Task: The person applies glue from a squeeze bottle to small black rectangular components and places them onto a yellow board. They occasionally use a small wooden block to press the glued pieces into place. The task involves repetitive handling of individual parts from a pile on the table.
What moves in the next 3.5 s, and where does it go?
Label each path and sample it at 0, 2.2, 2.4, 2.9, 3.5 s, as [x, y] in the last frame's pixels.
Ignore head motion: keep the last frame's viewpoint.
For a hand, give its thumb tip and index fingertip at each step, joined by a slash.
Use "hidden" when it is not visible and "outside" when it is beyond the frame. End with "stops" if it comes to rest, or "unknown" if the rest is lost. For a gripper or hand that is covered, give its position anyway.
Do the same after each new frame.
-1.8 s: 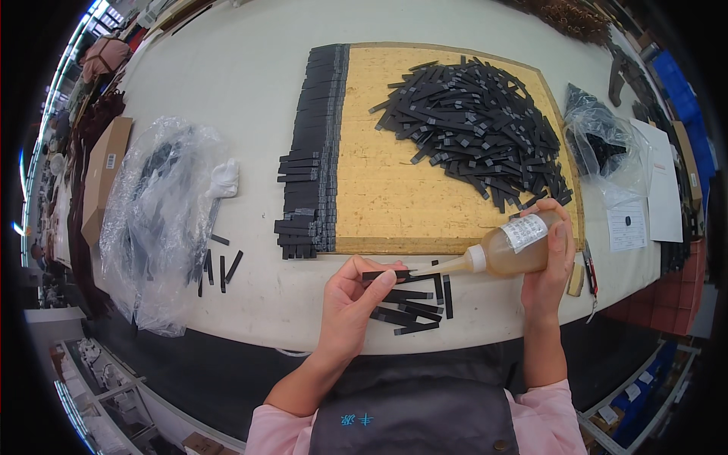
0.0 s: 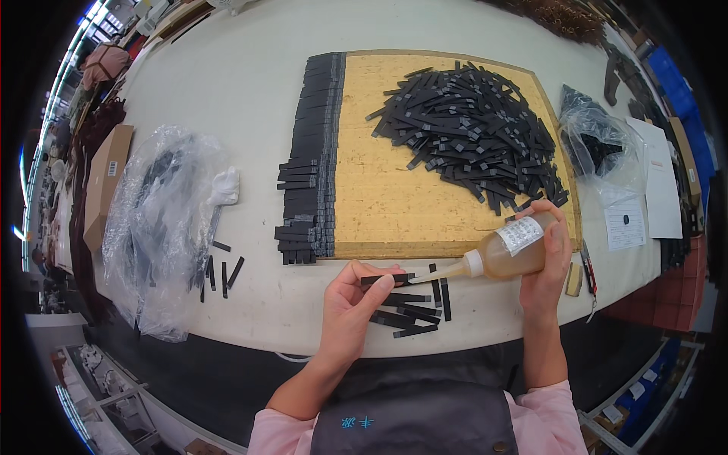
left hand: [387, 278]/[384, 281] [381, 278]/[373, 305] [378, 278]/[373, 304] [378, 278]/[375, 302] [378, 275]/[382, 296]

